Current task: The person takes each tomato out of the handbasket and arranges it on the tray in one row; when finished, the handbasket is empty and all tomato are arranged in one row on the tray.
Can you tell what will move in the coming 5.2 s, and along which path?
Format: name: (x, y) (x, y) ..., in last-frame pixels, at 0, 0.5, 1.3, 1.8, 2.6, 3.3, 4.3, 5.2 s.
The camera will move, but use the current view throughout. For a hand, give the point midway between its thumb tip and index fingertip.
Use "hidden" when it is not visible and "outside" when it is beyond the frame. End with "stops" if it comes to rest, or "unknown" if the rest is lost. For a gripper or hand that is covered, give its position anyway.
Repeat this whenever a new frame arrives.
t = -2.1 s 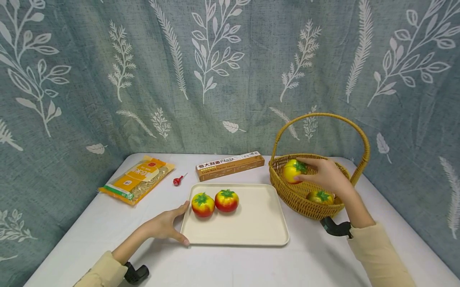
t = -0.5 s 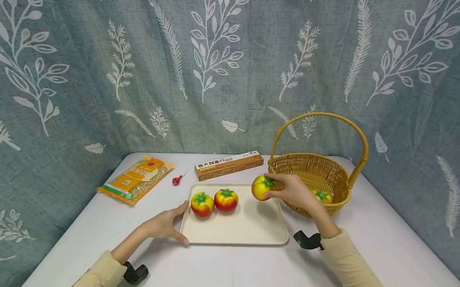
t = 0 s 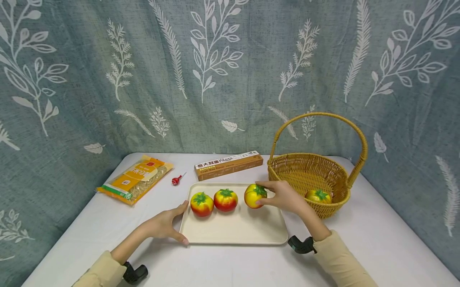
yellow-red tomato: (255, 196) (250, 202) stops
right hand: (261, 191) (257, 196) (254, 198) (255, 199) (256, 196) (261, 191) (288, 183) (304, 182)

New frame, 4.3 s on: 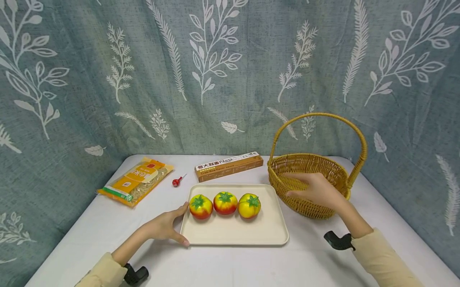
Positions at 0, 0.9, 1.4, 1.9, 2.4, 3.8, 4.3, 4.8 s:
yellow-red tomato: (319, 197) (319, 197) (319, 197) (317, 197) (317, 196) (310, 183) (296, 188) (282, 198)
right hand: (288, 183) (304, 182) (314, 190) (316, 195) (316, 194) (312, 180) (299, 185) (285, 195)

